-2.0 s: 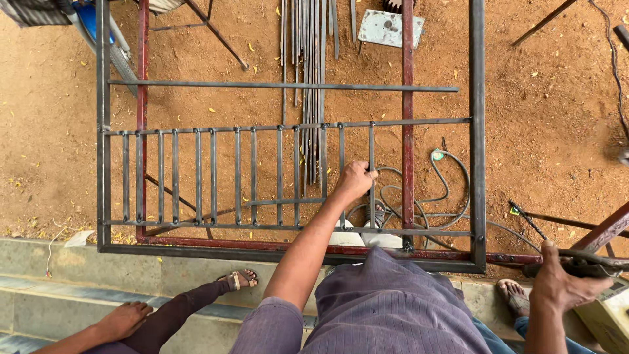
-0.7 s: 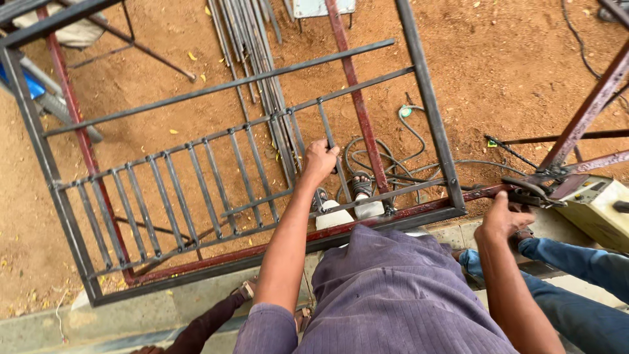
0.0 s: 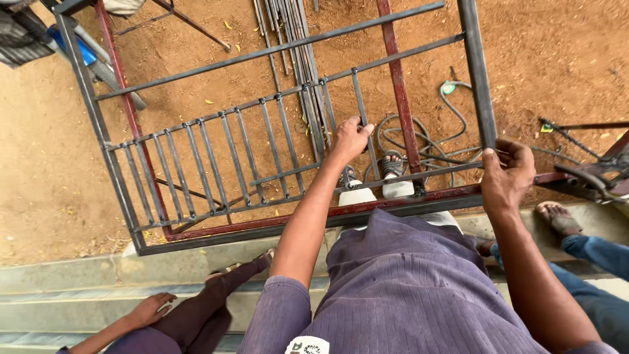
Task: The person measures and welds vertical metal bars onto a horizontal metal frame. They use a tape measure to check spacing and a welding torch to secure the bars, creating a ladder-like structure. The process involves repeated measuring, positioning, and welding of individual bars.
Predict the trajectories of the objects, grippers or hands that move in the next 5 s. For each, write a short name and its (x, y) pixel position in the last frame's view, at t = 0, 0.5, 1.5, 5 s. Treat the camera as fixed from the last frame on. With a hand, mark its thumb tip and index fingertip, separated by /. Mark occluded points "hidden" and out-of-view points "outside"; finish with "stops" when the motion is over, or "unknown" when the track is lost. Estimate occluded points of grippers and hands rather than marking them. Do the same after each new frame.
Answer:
left hand: (372, 124)/(357, 117) (366, 124)/(345, 96) (356, 80)/(342, 82) (316, 51)/(307, 57)
right hand: (489, 151)/(502, 143) (431, 231)/(439, 222) (385, 257)/(383, 255) (402, 197)/(406, 199)

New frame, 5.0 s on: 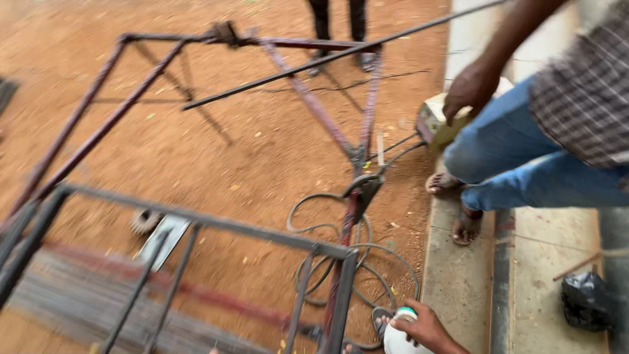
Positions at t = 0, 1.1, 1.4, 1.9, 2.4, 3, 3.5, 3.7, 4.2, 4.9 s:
white and green tape measure: (405, 319) outside (358, 348) (351, 327) (327, 308) (345, 320) (339, 283) (332, 277) (324, 287) (323, 289)
left hand: (205, 329)/(206, 337) outside outside outside outside outside outside outside (274, 336)/(266, 335) (278, 343)/(279, 343)
right hand: (393, 324)/(399, 317) outside outside/(324, 349) (351, 341)/(342, 321) (328, 322)/(318, 303) (340, 336)/(333, 314) (339, 291)/(333, 282) (335, 285)/(330, 279) (326, 292)/(319, 292) (321, 289)/(318, 293)

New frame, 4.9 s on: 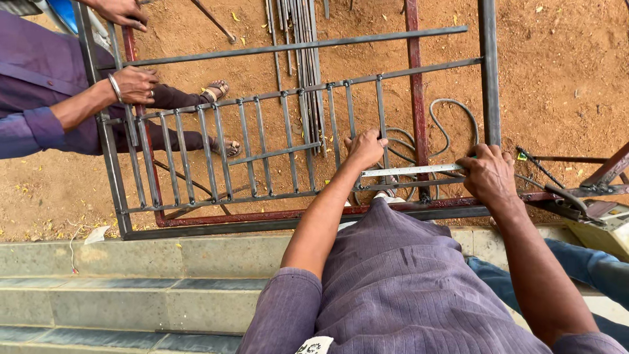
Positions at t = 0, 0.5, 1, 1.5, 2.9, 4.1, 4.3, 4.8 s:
white and green tape measure: (468, 166) (467, 164) (474, 162) (487, 92) (489, 167) (459, 169) stops
left hand: (383, 141)/(378, 141) (394, 144)/(379, 141) (394, 143)/(378, 134) (393, 142)/(377, 127) (391, 146)/(376, 146) stops
right hand: (468, 165)/(458, 163) (469, 166)/(458, 163) (470, 164)/(464, 160) (479, 96)/(476, 94) (483, 167)/(477, 164) (459, 168)/(450, 166) stops

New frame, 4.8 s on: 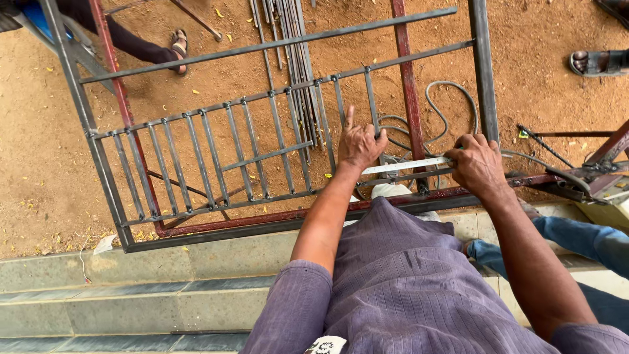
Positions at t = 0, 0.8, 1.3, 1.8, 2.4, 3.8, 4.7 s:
black welding electrode holder: (570, 187) (570, 187) (570, 187) (570, 187) (570, 187) (566, 175) (545, 222)
white and green tape measure: (454, 159) (454, 157) (452, 157) (431, 182) (347, 212) (358, 201) (358, 201)
left hand: (384, 128)/(371, 139) (383, 127)/(371, 142) (382, 127)/(370, 140) (385, 125)/(373, 139) (388, 128)/(375, 138) (380, 120)/(366, 133) (388, 105)/(373, 119)
right hand: (454, 162)/(447, 157) (453, 158)/(446, 156) (453, 159)/(445, 156) (429, 185)/(421, 174) (344, 219)/(348, 205) (536, 171)/(533, 173) (563, 234)/(547, 220)

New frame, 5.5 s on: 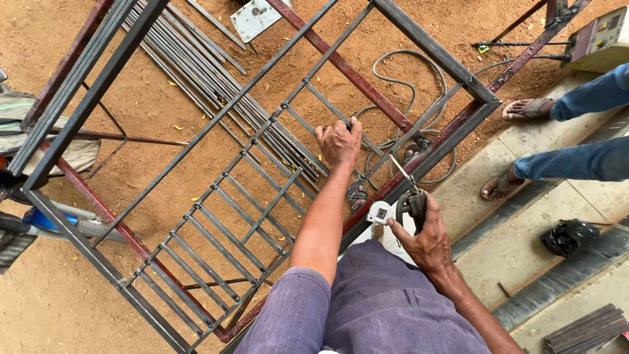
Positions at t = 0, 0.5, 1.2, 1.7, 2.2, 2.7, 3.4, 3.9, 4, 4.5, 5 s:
black welding electrode holder: (417, 205) (411, 202) (414, 199) (419, 199) (420, 197) (412, 197) stops
right hand: (390, 223)/(425, 191) (386, 223)/(423, 187) (390, 220)/(426, 185) (391, 217)/(430, 183) (392, 218)/(433, 183) (389, 219)/(424, 182) (388, 220)/(422, 183) (389, 220)/(426, 181) stops

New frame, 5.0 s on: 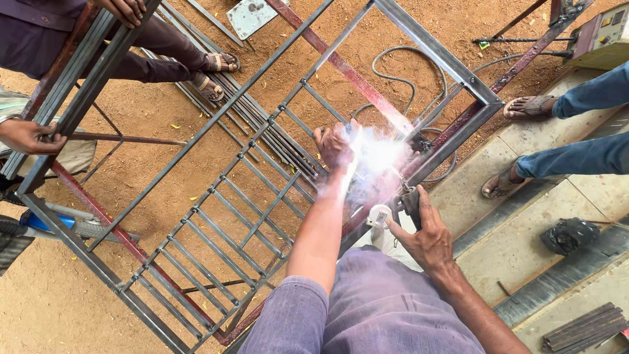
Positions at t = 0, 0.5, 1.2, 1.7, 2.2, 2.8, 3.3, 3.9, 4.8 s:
black welding electrode holder: (411, 202) (447, 196) (598, 105) (571, 60) (575, 76) (576, 71) stops
white and green tape measure: (379, 216) (379, 216) (379, 216) (379, 216) (379, 216) (379, 216) (384, 228) (458, 181) (468, 147)
short square steel bar: (269, 209) (269, 209) (269, 209) (269, 209) (269, 209) (275, 233) (278, 202) (365, 137) (369, 130)
left hand: (353, 120)/(349, 137) (354, 121)/(347, 135) (358, 124)/(351, 140) (358, 138)/(349, 152) (364, 144)/(357, 157) (293, 218)/(271, 215) (283, 212)/(280, 214) (370, 130)/(362, 135) (371, 127)/(369, 135)
right hand: (389, 224)/(423, 184) (415, 212)/(454, 188) (545, 113)/(599, 102) (538, 66)/(575, 57) (546, 76)/(598, 57) (452, 174)/(454, 148) (390, 240)/(372, 224) (448, 197)/(444, 172) (462, 152)/(457, 136)

